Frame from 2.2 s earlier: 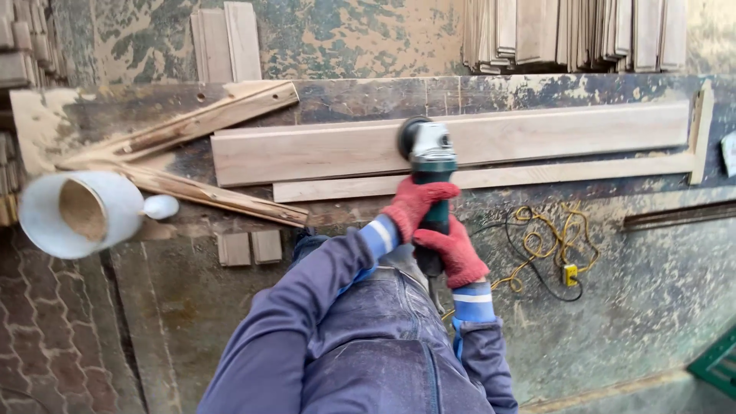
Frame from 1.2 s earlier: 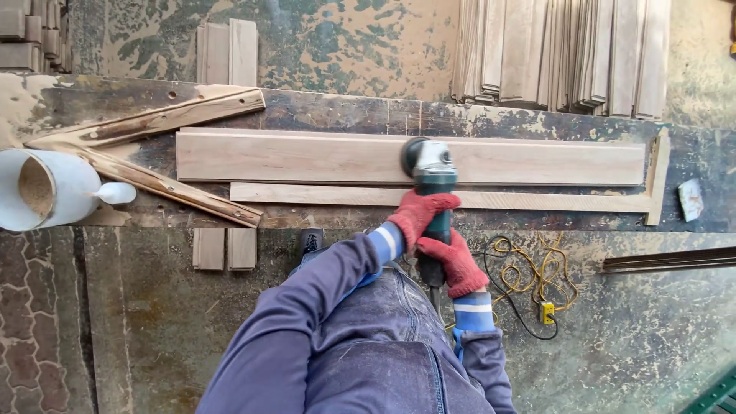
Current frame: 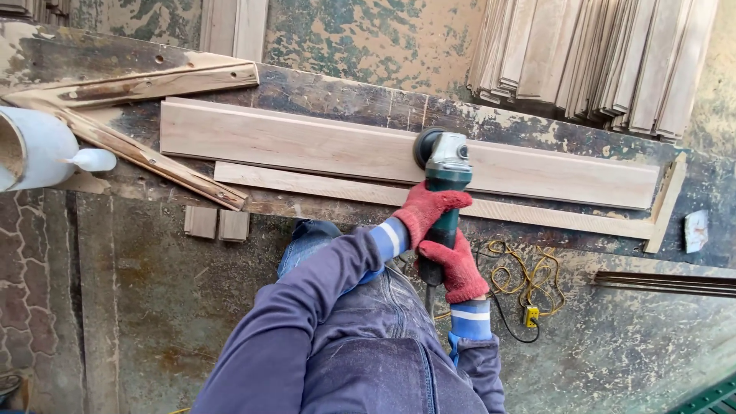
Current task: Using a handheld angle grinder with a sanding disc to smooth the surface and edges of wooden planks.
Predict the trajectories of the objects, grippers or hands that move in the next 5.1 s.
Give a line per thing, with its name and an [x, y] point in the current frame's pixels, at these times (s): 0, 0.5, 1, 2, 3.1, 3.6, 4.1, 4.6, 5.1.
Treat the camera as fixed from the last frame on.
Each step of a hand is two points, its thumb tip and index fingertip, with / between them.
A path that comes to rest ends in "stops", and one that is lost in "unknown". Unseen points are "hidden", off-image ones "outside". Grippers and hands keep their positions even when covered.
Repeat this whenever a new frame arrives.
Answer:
teal angle grinder with sanding disc: [444, 192] [391, 189] [393, 191] [396, 185] [482, 213] [381, 186] [371, 180] [354, 179] [485, 195]
left hand: [468, 202]/[451, 188] [427, 195]/[408, 189] [426, 197]/[409, 189] [420, 191]/[406, 181] [505, 228]/[485, 209] [401, 189]/[388, 179] [393, 183]/[382, 173] [377, 187]/[365, 175] [391, 132]/[383, 119]
right hand: [415, 247]/[429, 230] [378, 248]/[393, 223] [383, 246]/[397, 223] [373, 245]/[388, 226] [446, 267]/[458, 252] [364, 247]/[379, 227] [349, 241]/[365, 224] [334, 217]/[348, 198] [456, 222]/[461, 206]

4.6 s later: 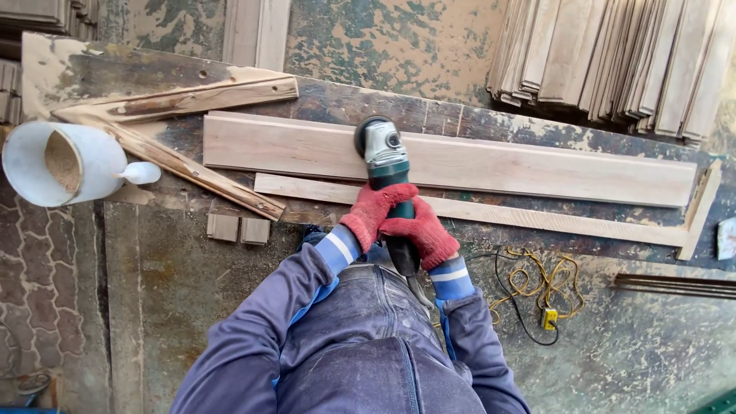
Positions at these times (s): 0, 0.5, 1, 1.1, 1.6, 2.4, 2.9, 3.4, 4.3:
teal angle grinder with sanding disc: [391, 186] [526, 201] [520, 209] [517, 206] [402, 197] [415, 196] [399, 193] [425, 199] [497, 218]
left hand: [414, 194]/[398, 181] [426, 138]/[416, 124] [356, 127]/[356, 101] [306, 115]/[294, 93] [282, 129]/[275, 104] [283, 132]/[277, 109] [279, 128]/[273, 104] [281, 128]/[276, 104] [284, 128]/[279, 104]
right hand: [376, 227]/[387, 207] [497, 229]/[499, 212] [491, 233]/[494, 222] [488, 230]/[494, 219] [380, 237]/[394, 210] [389, 230]/[403, 212] [376, 228]/[386, 206] [399, 231]/[409, 210] [470, 246]/[470, 226]

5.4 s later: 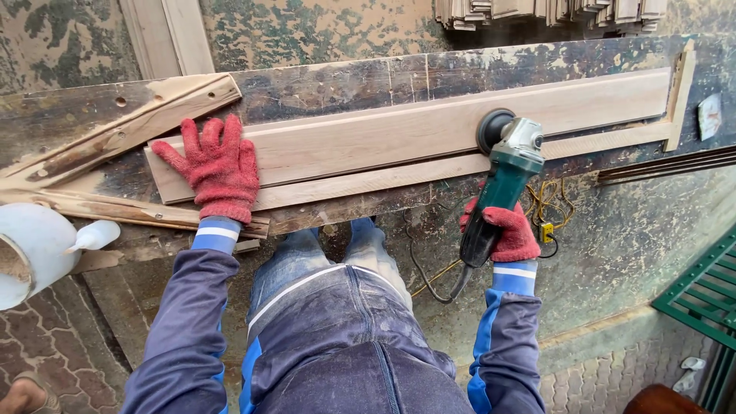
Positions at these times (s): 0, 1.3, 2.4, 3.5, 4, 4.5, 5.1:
teal angle grinder with sanding disc: [506, 184] [400, 200] [355, 184] [371, 190] [349, 198] [507, 162] [378, 196]
right hand: [483, 216]/[479, 192] [386, 248]/[389, 212] [349, 233]/[351, 194] [362, 234]/[363, 199] [344, 245]/[346, 207] [490, 193]/[476, 170] [369, 242]/[369, 212]

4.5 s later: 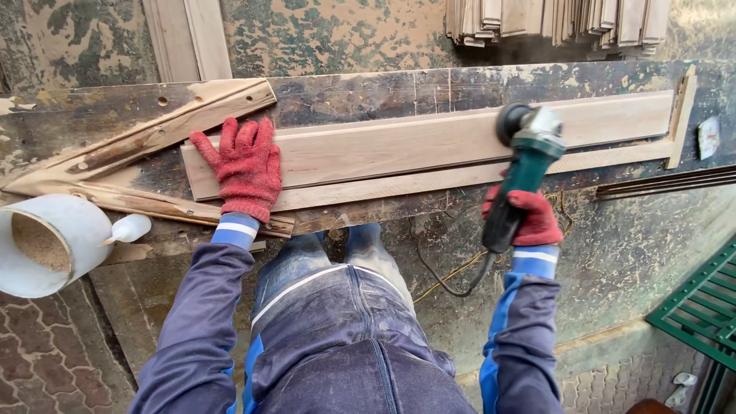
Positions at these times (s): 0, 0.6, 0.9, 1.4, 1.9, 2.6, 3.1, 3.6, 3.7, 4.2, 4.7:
teal angle grinder with sanding disc: [528, 169] [406, 198] [358, 210] [357, 209] [377, 207] [449, 194] [395, 209] [419, 215] [455, 209] [374, 225] [425, 217]
left hand: [275, 147]/[270, 120] [274, 148]/[267, 120] [264, 159]/[253, 127] [247, 164]/[233, 130] stops
right hand: [511, 197]/[497, 176] [397, 242]/[396, 214] [354, 255]/[358, 219] [346, 253]/[352, 216] [354, 252]/[364, 220] [433, 228]/[427, 203] [382, 250]/[385, 218] [402, 253]/[405, 225] [436, 244]/[435, 217] [365, 269]/[369, 234] [406, 257]/[407, 225]

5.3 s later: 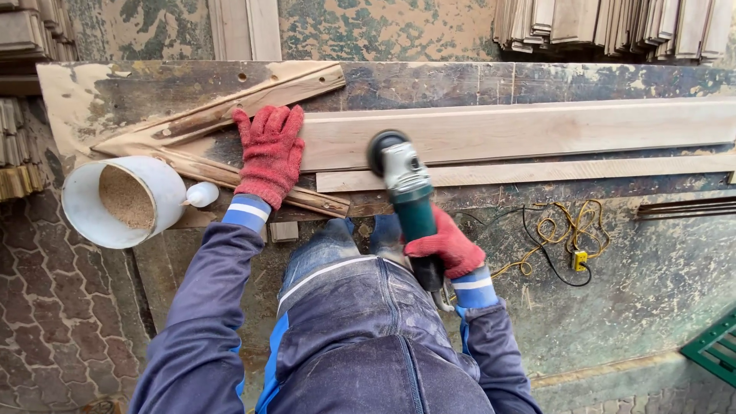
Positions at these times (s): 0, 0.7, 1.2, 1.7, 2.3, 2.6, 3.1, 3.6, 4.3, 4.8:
teal angle grinder with sanding disc: [412, 207] [384, 212] [468, 210] [405, 210] [613, 188] [604, 186] [510, 206] [400, 210] [393, 209] [499, 188]
left hand: [302, 141]/[301, 110] [300, 138]/[301, 107] [301, 142]/[305, 111] [299, 139]/[305, 110] [292, 142]/[303, 114] [284, 145]/[299, 115] [290, 144]/[302, 115] [298, 144]/[306, 115] stops
right hand: [403, 256]/[405, 215] [385, 261]/[382, 219] [451, 251]/[452, 221] [405, 252]/[404, 213] [593, 214]/[587, 195] [586, 216]/[581, 189] [499, 243]/[495, 212] [403, 254]/[395, 215] [402, 254]/[388, 211] [492, 228]/[480, 202]

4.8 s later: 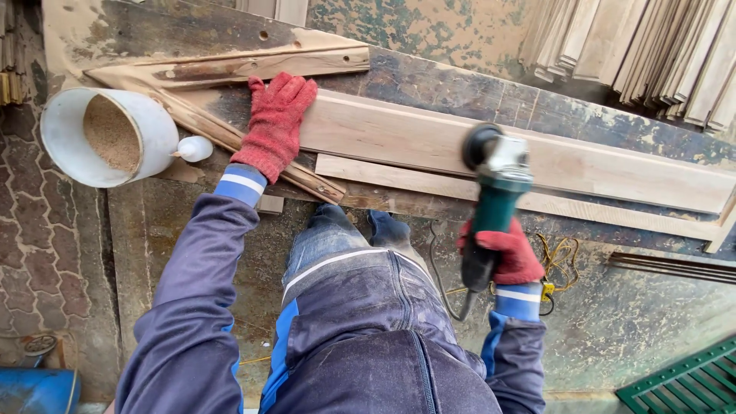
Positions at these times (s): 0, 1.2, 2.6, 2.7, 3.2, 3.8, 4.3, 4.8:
teal angle grinder with sanding disc: [497, 202] [463, 206] [504, 212] [529, 217] [465, 205] [640, 226] [570, 224] [486, 209]
left hand: [300, 114]/[315, 87] [297, 114]/[313, 82] [293, 110]/[314, 85] [294, 109]/[314, 85] [306, 111]/[317, 73] [380, 125]/[369, 93] [380, 126]/[368, 92] [378, 126]/[375, 91]
right hand: [482, 242]/[475, 212] [441, 244]/[445, 214] [481, 246]/[484, 219] [502, 247]/[503, 223] [451, 247]/[458, 210] [616, 246]/[609, 224] [550, 251]/[546, 225] [468, 248]/[474, 217]

